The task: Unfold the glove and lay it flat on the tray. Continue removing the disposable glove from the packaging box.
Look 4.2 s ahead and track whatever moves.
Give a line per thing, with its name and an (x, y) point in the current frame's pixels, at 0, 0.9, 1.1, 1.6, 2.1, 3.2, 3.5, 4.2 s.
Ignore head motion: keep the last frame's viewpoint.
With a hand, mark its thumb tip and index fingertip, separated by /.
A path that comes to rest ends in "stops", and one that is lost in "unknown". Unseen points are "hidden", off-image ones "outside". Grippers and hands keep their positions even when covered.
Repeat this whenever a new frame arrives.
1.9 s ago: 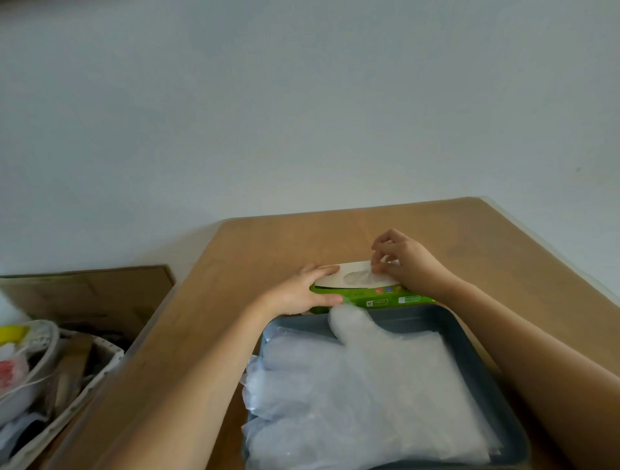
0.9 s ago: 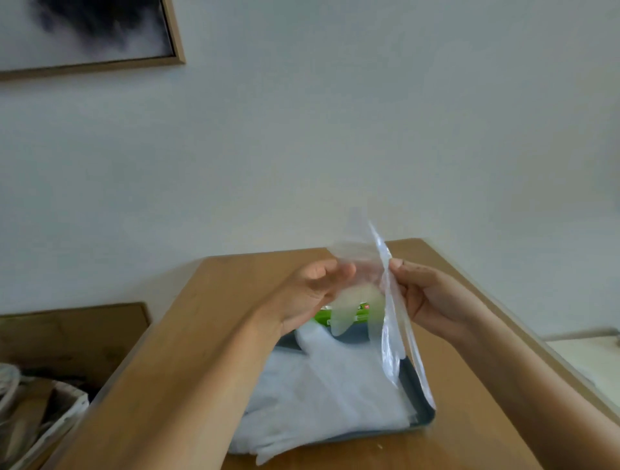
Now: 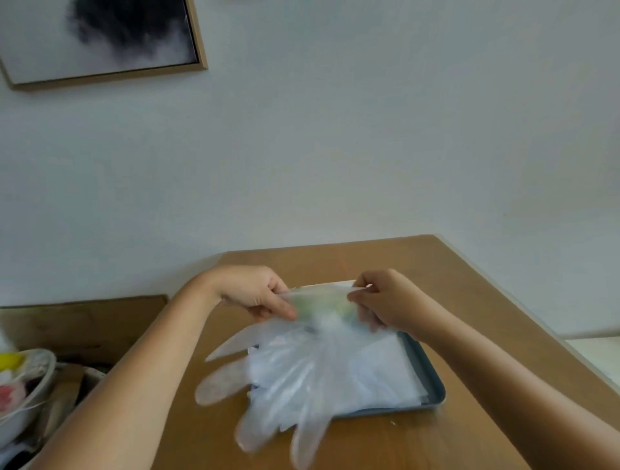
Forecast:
clear plastic glove: (295, 359) (343, 364) (347, 364) (342, 373) stops
clear plastic glove: hidden hidden hidden hidden hidden (353, 272) (345, 260) (388, 274)
left hand: (298, 319)/(292, 319) (359, 360)/(349, 331) (359, 370)/(350, 334) (352, 386)/(330, 334) (317, 319)/(306, 304) (323, 304)/(322, 283) (322, 306)/(321, 285) (394, 272)/(395, 278)
right hand: (357, 294)/(360, 306) (386, 347)/(376, 353) (382, 337)/(383, 334) (374, 394)/(355, 344) (366, 307)/(356, 299) (349, 252)/(350, 255) (352, 227)/(351, 231) (378, 199)/(372, 206)

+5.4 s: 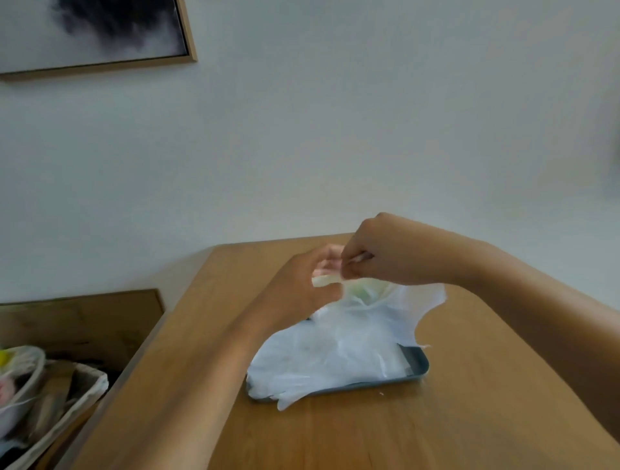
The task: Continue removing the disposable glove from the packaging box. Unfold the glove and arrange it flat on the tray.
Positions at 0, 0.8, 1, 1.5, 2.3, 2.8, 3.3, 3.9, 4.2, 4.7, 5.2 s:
clear plastic glove: (378, 310) (310, 347) (322, 350) (335, 342) (337, 347) (334, 354) (324, 358) (332, 355) (333, 355) (328, 354) (327, 354)
left hand: (344, 283)/(357, 262) (305, 304)/(297, 310) (303, 318)/(297, 311) (346, 360)/(348, 360) (341, 367)/(353, 345) (339, 374)/(320, 317) (340, 376)/(306, 314) (340, 376)/(308, 314) (339, 374)/(307, 313) (340, 374)/(306, 315) (307, 287)/(292, 264)
right hand: (339, 263)/(351, 279) (357, 311)/(361, 321) (367, 321)/(365, 330) (358, 329)/(361, 320) (332, 319)/(317, 293) (341, 328)/(339, 318) (345, 350)/(325, 337) (318, 313)/(304, 283) (302, 294)/(298, 273) (338, 354)/(322, 327) (338, 278)/(331, 277)

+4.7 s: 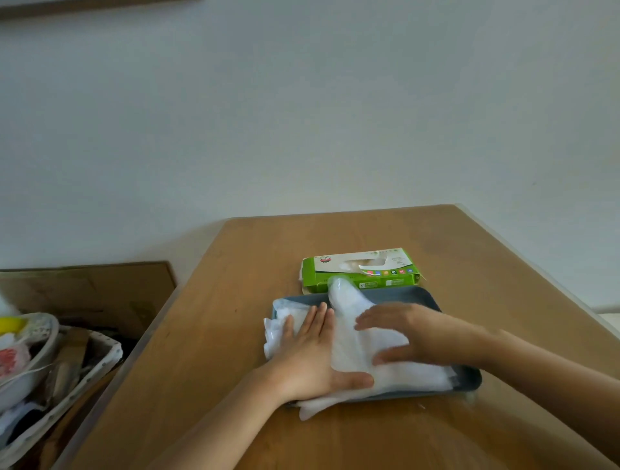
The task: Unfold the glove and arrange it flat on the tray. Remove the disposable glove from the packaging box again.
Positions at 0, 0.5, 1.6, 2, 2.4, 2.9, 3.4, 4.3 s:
clear plastic glove: hidden hidden hidden (385, 208) (389, 255) (365, 323) (379, 350) (350, 339)
left hand: (371, 379)/(330, 305) (334, 276)/(315, 247) (347, 280)/(344, 256) (347, 276)/(343, 261) (378, 232)/(379, 238) (390, 247)/(364, 264) (369, 307)/(368, 303) (327, 313)/(318, 306)
right hand: (371, 358)/(350, 323) (368, 265)/(360, 263) (360, 263)/(360, 265) (405, 177)/(401, 182) (403, 212)/(392, 221) (451, 207)/(399, 236) (387, 250)/(382, 254) (407, 305)/(405, 313)

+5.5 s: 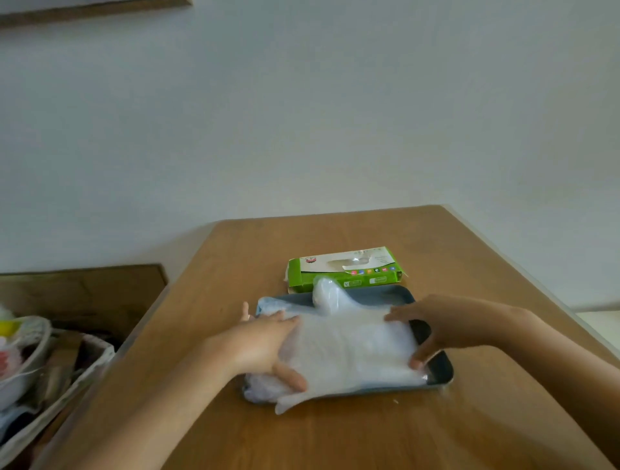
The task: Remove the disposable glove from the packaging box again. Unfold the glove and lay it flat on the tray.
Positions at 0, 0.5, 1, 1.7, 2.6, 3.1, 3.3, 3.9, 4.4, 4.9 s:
clear plastic glove: hidden hidden hidden (339, 219) (332, 279) (349, 315) (352, 321) (319, 269) (298, 320) (328, 345)
left hand: (313, 374)/(301, 312) (330, 266)/(321, 248) (333, 276)/(327, 250) (332, 271)/(325, 260) (346, 244)/(342, 249) (338, 269)/(314, 271) (348, 270)/(321, 273) (291, 240)/(294, 249) (316, 283)/(312, 289) (304, 280)/(298, 279)
right hand: (403, 359)/(380, 313) (352, 253)/(341, 255) (344, 262)/(343, 265) (362, 187)/(360, 195) (377, 243)/(357, 257) (313, 291)/(332, 231) (341, 247)/(345, 253) (366, 259)/(360, 269) (364, 295)/(364, 308) (390, 315)/(403, 335)

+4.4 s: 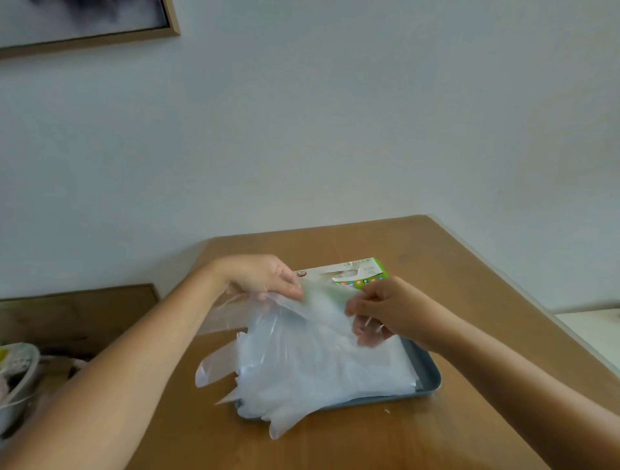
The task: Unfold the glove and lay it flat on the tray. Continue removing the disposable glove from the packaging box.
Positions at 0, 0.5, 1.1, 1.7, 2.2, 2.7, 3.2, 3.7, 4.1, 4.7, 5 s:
clear plastic glove: (291, 334) (322, 358) (337, 360) (330, 359) (332, 365) (339, 366) (330, 365) stops
clear plastic glove: hidden hidden hidden hidden hidden hidden hidden hidden hidden (351, 228) (351, 257)
left hand: (305, 297)/(301, 303) (294, 294)/(289, 293) (346, 360)/(338, 320) (311, 371)/(299, 317) (333, 364)/(331, 320) (322, 401)/(325, 322) (300, 303)/(302, 290) (312, 285)/(310, 268) (312, 287)/(312, 269) (319, 258)/(326, 244) (327, 230)/(329, 230)
right hand: (352, 307)/(352, 320) (379, 325)/(392, 345) (363, 315)/(359, 284) (365, 344)/(356, 311) (362, 341)/(339, 322) (339, 320)/(312, 304) (325, 287)/(343, 293) (328, 281)/(324, 281) (333, 259)/(335, 264) (365, 198)/(359, 209) (356, 245)/(347, 261)

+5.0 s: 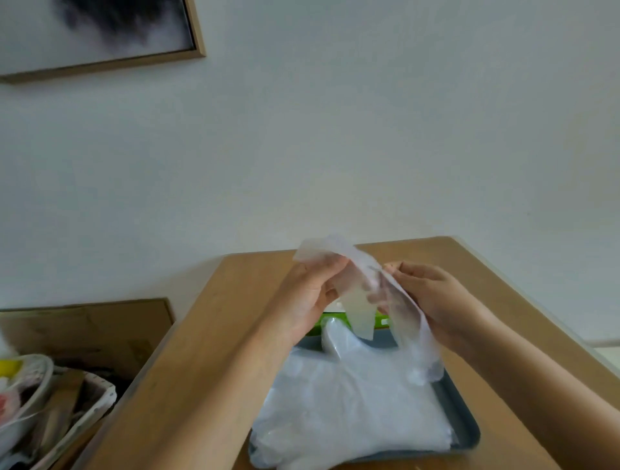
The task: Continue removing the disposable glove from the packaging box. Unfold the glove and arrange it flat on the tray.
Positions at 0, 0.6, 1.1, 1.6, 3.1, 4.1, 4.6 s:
clear plastic glove: (378, 291) (360, 343) (334, 314) (343, 385) (345, 395) stops
left hand: (352, 259)/(354, 260) (376, 300)/(372, 304) (307, 320)/(305, 329) (310, 369)/(310, 368) (323, 351)/(310, 323) (330, 319)/(327, 294) (335, 297)/(330, 280)
right hand: (383, 276)/(374, 294) (365, 283)/(377, 292) (374, 272)/(369, 293) (397, 358)/(404, 370) (380, 357)/(371, 332) (354, 286)/(353, 288) (390, 216)/(386, 226)

